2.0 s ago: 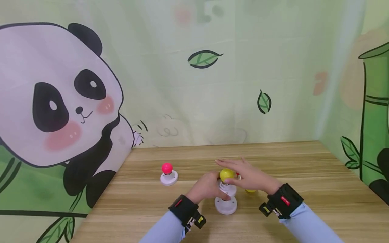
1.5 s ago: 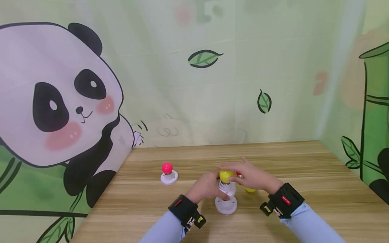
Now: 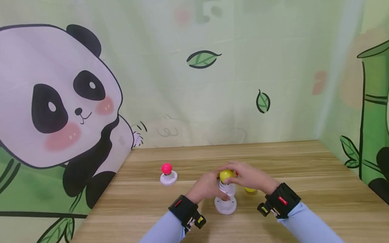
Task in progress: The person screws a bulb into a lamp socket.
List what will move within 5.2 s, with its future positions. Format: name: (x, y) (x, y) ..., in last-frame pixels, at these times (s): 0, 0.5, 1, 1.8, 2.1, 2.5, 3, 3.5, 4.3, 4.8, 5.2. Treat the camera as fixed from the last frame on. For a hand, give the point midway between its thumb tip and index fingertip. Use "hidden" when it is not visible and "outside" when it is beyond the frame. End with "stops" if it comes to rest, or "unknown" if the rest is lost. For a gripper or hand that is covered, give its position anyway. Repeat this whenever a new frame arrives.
yellow light bulb: (226, 176) (227, 175) (225, 176) (227, 176) (226, 176) (223, 174) (219, 173) (194, 162) (145, 171) stops
white lamp socket: (227, 187) (227, 188) (226, 187) (227, 188) (226, 188) (225, 185) (221, 184) (197, 172) (149, 178) (148, 181) (148, 181)
left hand: (225, 182) (225, 183) (224, 182) (224, 185) (224, 185) (222, 182) (218, 181) (196, 170) (151, 176) (151, 177) (167, 156)
right hand: (217, 172) (217, 172) (218, 172) (218, 174) (218, 173) (224, 159) (249, 171) (249, 177) (250, 179) (250, 178) (247, 177)

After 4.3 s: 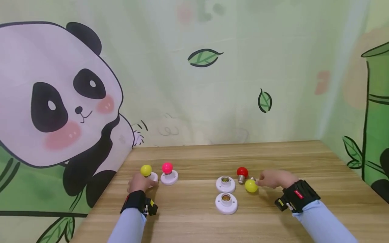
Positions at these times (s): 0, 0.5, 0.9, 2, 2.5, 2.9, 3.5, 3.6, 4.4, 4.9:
white lamp socket: (226, 203) (226, 203) (226, 203) (226, 203) (228, 203) (221, 175) (211, 168) (211, 168) (215, 171) (217, 173)
yellow light bulb: (251, 186) (251, 186) (251, 186) (251, 186) (251, 186) (251, 186) (251, 186) (251, 186) (249, 186) (241, 164)
left hand: (151, 176) (152, 177) (168, 156) (220, 187) (222, 197) (216, 177) (208, 169) (209, 169) (212, 171) (214, 173)
right hand: (252, 179) (252, 178) (248, 178) (246, 179) (247, 179) (248, 178) (248, 178) (248, 176) (242, 183) (231, 162)

